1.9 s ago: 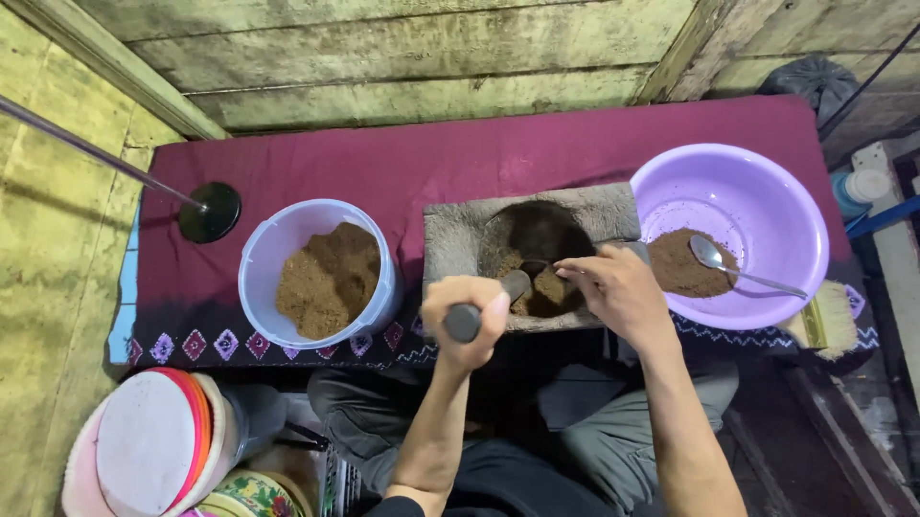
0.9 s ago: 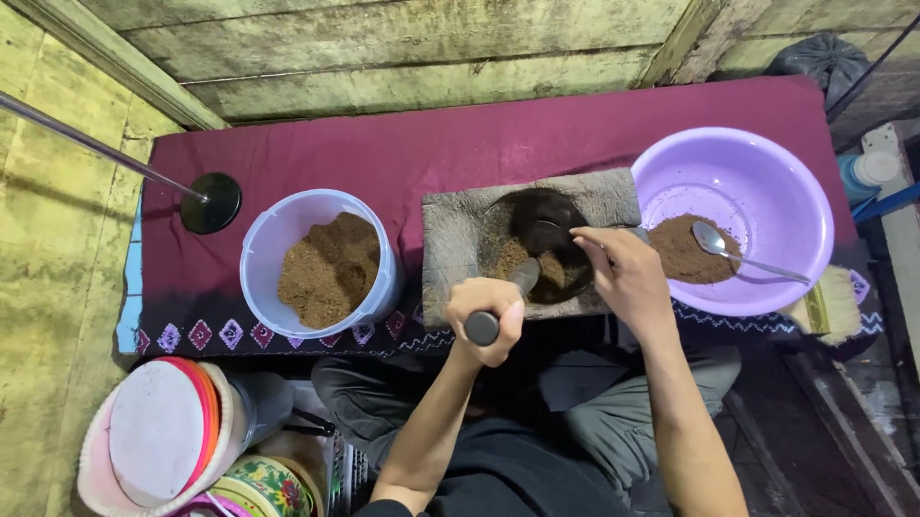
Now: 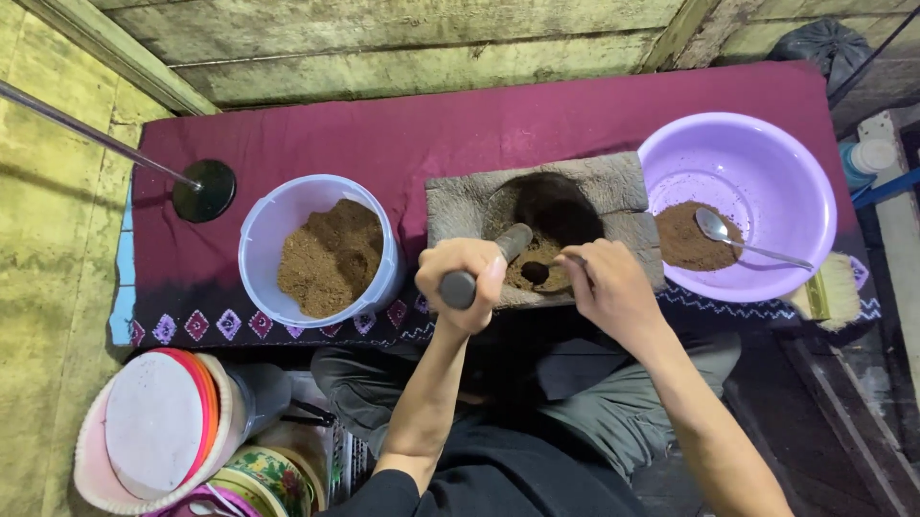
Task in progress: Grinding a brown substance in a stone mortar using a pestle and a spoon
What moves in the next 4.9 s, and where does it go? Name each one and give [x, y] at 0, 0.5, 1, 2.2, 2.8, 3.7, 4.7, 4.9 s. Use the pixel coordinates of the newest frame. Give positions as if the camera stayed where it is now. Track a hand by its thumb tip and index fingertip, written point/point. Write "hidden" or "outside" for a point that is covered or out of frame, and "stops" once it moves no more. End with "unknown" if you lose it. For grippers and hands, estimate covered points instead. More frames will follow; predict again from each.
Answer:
dark gray pestle: [487, 260] [511, 272] [514, 280] [512, 264] [517, 278] [492, 267] [532, 272] [506, 268]
dark-stained metal spoon: [571, 263] [600, 232] [582, 211] [587, 206] [583, 214] [588, 231] [586, 219] [595, 218]
left hand: [504, 261]/[485, 291] [530, 268]/[509, 297] [537, 278]/[520, 302] [532, 249]/[517, 284] [534, 274]/[520, 308] [492, 276]/[471, 316] [559, 281]/[538, 309] [523, 275]/[502, 301]
right hand: [568, 254]/[566, 255] [589, 232]/[585, 230] [579, 215]/[571, 215] [584, 206]/[579, 207] [578, 219]/[563, 222] [575, 219]/[574, 222] [582, 208]/[575, 210] [584, 209]/[581, 215]

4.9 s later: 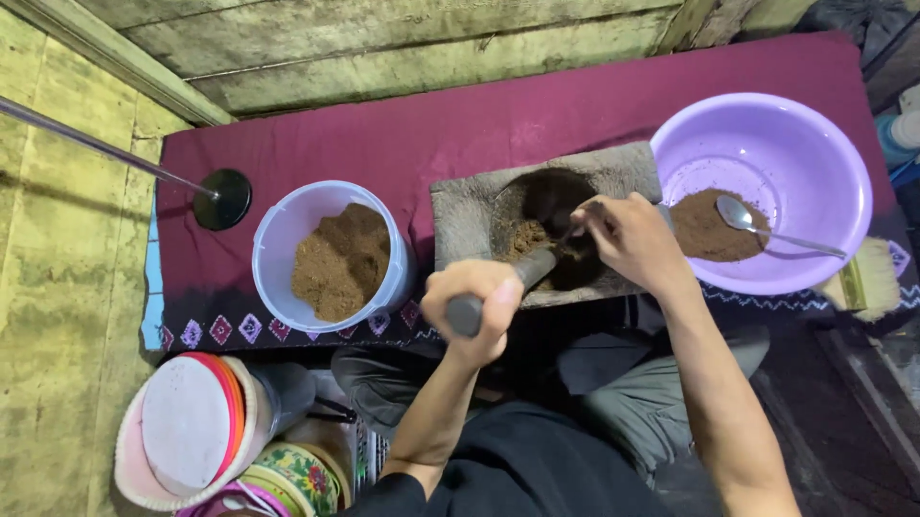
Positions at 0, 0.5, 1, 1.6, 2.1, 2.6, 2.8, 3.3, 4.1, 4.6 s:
dark gray pestle: [503, 286] [520, 286] [518, 274] [518, 286] [496, 282] [467, 306] [497, 288] [493, 263] [482, 263] [481, 263]
dark-stained metal spoon: [599, 224] [592, 223] [601, 214] [580, 218] [589, 218] [588, 242] [585, 221] [567, 275] [591, 253] [604, 233]
left hand: [520, 293]/[500, 318] [543, 286]/[525, 319] [536, 276]/[520, 308] [543, 298]/[525, 331] [505, 296]/[491, 319] [476, 325]/[453, 363] [517, 283]/[502, 312] [506, 249]/[493, 283] [485, 251]/[469, 289] [486, 247]/[471, 290]
right hand: [588, 215]/[585, 221] [584, 218]/[574, 219] [590, 209]/[589, 208] [582, 225]/[569, 224] [586, 218]/[580, 219] [575, 234]/[572, 236] [588, 215]/[584, 217] [578, 260]/[574, 263] [587, 247]/[587, 248] [598, 227]/[598, 227]

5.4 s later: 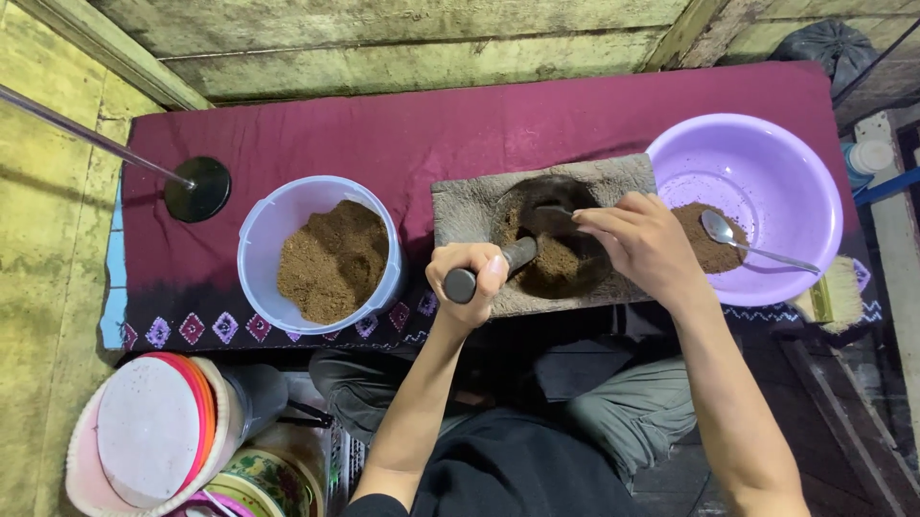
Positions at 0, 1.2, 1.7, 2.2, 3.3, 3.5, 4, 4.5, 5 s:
dark gray pestle: [493, 264] [493, 268] [498, 282] [501, 283] [502, 277] [503, 277] [476, 261] [459, 271] [456, 261]
dark-stained metal spoon: [586, 217] [602, 246] [578, 215] [565, 217] [591, 250] [610, 242] [590, 273] [582, 257] [580, 217]
left hand: [506, 253]/[482, 293] [505, 259]/[480, 296] [512, 282]/[492, 315] [514, 284]/[494, 316] [518, 284]/[497, 316] [518, 284]/[497, 316] [469, 247]/[456, 288] [451, 268]/[440, 315] [447, 262]/[437, 308]
right hand: [591, 225]/[584, 224] [597, 247]/[591, 244] [573, 213]/[564, 215] [555, 210]/[544, 213] [590, 249]/[582, 253] [598, 249]/[593, 244] [588, 272]/[583, 266] [572, 256]/[566, 252] [584, 229]/[558, 225]

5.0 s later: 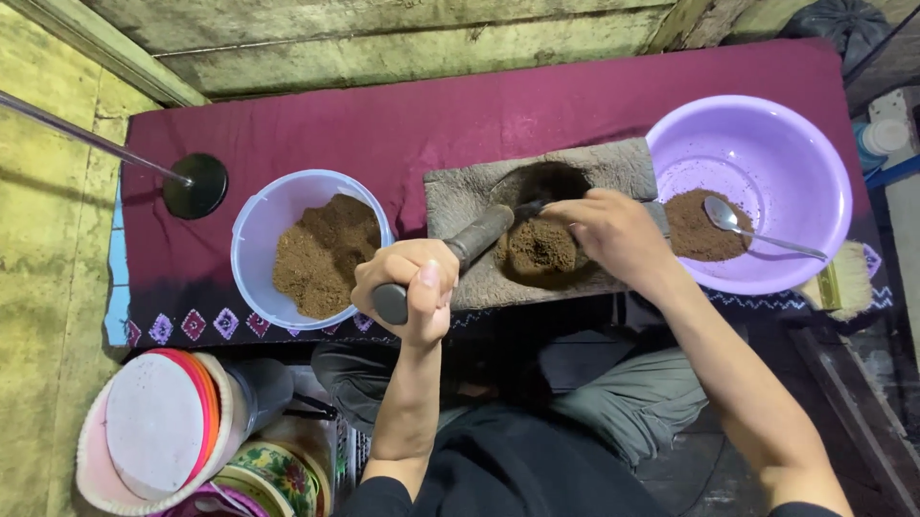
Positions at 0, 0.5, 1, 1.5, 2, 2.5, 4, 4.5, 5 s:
dark gray pestle: [447, 258] [455, 259] [460, 255] [458, 256] [461, 256] [461, 258] [488, 275] [488, 275] [479, 278]
dark-stained metal spoon: [578, 211] [573, 264] [562, 269] [558, 242] [554, 252] [570, 255] [582, 257] [595, 237] [604, 219]
left hand: [437, 260]/[428, 306] [445, 256]/[437, 301] [457, 249]/[449, 292] [453, 248]/[443, 290] [463, 246]/[451, 289] [464, 248]/[450, 289] [503, 278]/[484, 314] [501, 280]/[486, 316] [493, 274]/[475, 306]
right hand: [582, 223]/[555, 220] [565, 263]/[544, 268] [558, 271]/[547, 276] [556, 259]/[537, 254] [551, 271]/[528, 269] [568, 262]/[556, 262] [586, 255]/[576, 254] [587, 239]/[577, 236] [605, 226]/[593, 218]

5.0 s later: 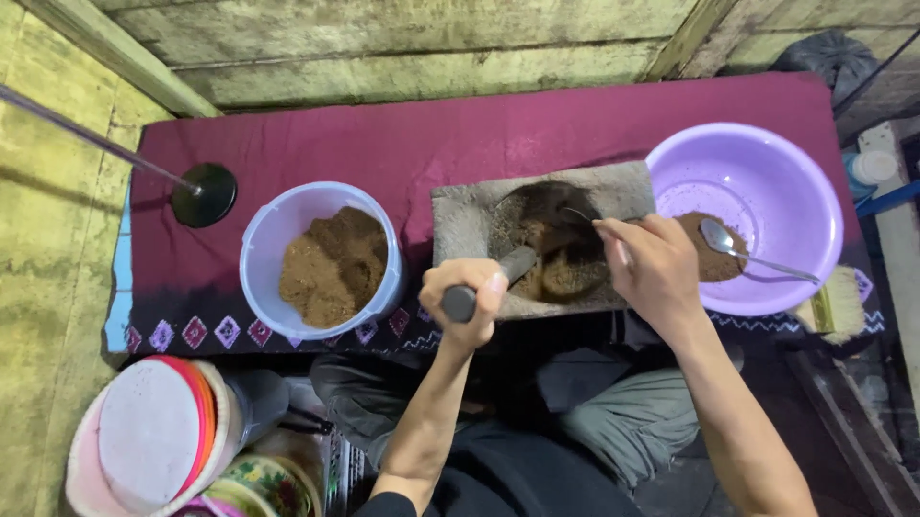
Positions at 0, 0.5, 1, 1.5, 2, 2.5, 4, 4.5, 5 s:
dark gray pestle: [490, 280] [472, 285] [467, 284] [471, 286] [480, 292] [483, 296] [524, 299] [494, 311] [511, 301]
dark-stained metal spoon: [609, 228] [606, 235] [607, 241] [599, 250] [603, 263] [599, 246] [605, 231] [600, 242] [610, 255]
left hand: [504, 276]/[486, 307] [481, 285]/[468, 328] [471, 284]/[459, 326] [479, 282]/[462, 323] [491, 287]/[473, 329] [500, 294]/[482, 333] [548, 306]/[512, 334] [505, 351]/[474, 372] [528, 318]/[501, 356]
right hand: [610, 235]/[598, 227] [590, 232]/[575, 227] [602, 249]/[588, 244] [597, 257]/[583, 255] [599, 261]/[592, 261] [589, 243]/[578, 238] [610, 232]/[601, 227] [602, 251]/[593, 241] [603, 259]/[592, 255]

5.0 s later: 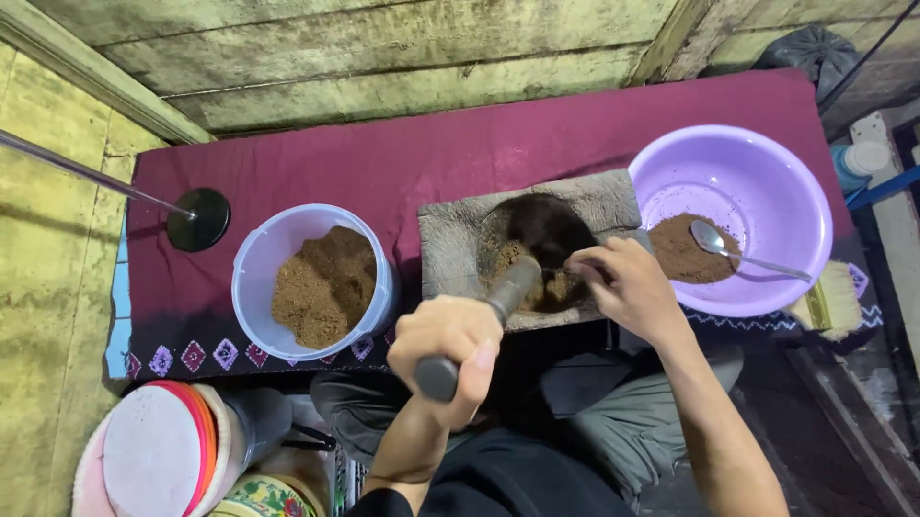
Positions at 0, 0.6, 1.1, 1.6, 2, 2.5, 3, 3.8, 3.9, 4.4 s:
dark gray pestle: [484, 319] [458, 317] [484, 289] [503, 306] [500, 295] [495, 315] [479, 329] [501, 292] [503, 288] [502, 303]
dark-stained metal spoon: [592, 263] [580, 270] [586, 256] [585, 250] [574, 228] [573, 238] [583, 243] [578, 229] [583, 241] [576, 237]
left hand: [501, 336]/[479, 374] [472, 352]/[451, 385] [497, 301]/[488, 316] [524, 304]/[507, 341] [521, 288]/[504, 319] [515, 347]/[498, 351] [500, 354]/[486, 374] [522, 284]/[505, 318] [526, 282]/[506, 314] [524, 307]/[509, 337]
right hand: [586, 266]/[575, 263] [582, 271]/[565, 273] [573, 261]/[563, 263] [577, 247]/[566, 250] [578, 234]/[566, 235] [581, 236]/[578, 234] [577, 249]/[570, 240] [584, 232]/[572, 234] [574, 238]/[567, 242] [574, 242]/[566, 244]

